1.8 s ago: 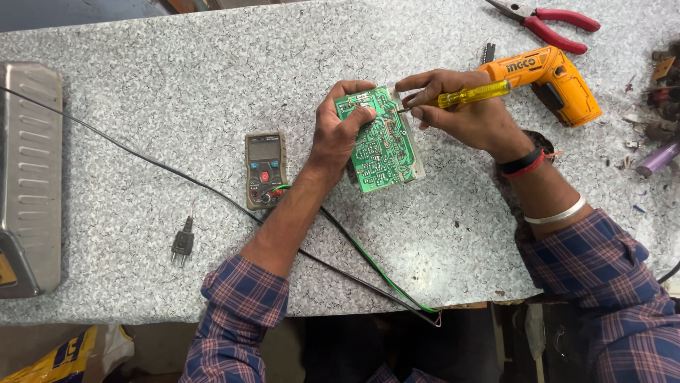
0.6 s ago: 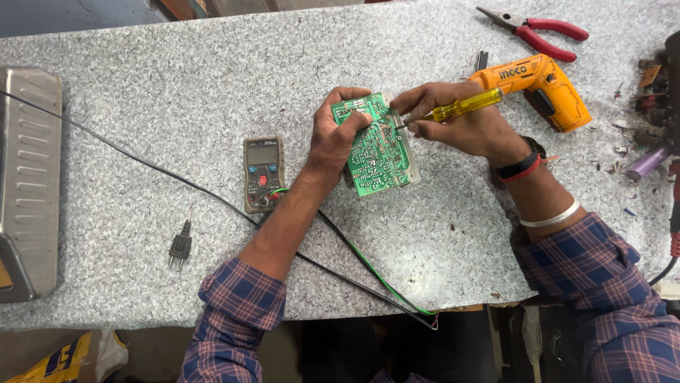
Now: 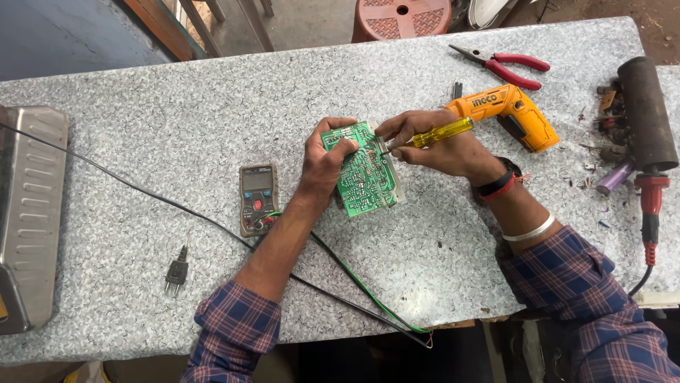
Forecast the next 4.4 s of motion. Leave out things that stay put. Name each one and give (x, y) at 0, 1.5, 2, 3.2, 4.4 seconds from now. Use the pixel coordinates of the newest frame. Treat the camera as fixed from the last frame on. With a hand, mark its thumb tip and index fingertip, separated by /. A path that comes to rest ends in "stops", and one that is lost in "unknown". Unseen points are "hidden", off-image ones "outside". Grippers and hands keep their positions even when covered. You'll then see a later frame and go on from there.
left hand: (354, 143)/(353, 124) (354, 144)/(353, 125) (355, 141)/(354, 124) (364, 147)/(366, 128) (363, 147)/(365, 128)

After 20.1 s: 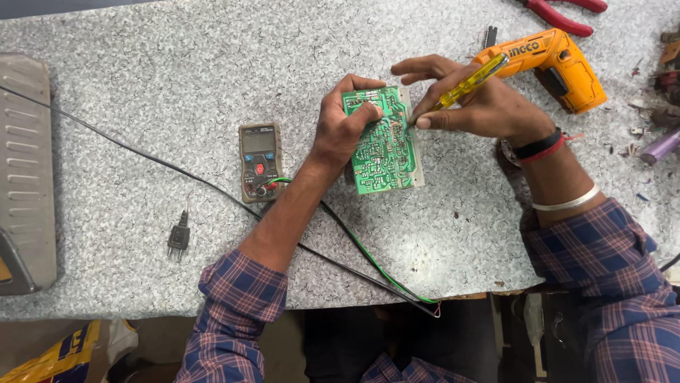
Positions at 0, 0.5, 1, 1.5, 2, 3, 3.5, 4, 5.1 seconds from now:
green circuit board: (382, 139) (382, 139) (383, 138) (382, 139) (383, 139) (383, 140) (384, 140) (382, 140) (369, 147)
yellow tester screwdriver: (460, 90) (461, 89) (459, 93) (460, 93) (460, 93) (458, 96) (457, 99) (458, 96) (439, 105)
right hand: (421, 134)/(416, 125) (420, 134)/(417, 125) (421, 136)/(417, 130) (421, 135)/(418, 127) (419, 137)/(416, 127) (418, 136)/(415, 128) (419, 141)/(416, 133) (420, 137)/(417, 132) (407, 145)/(405, 137)

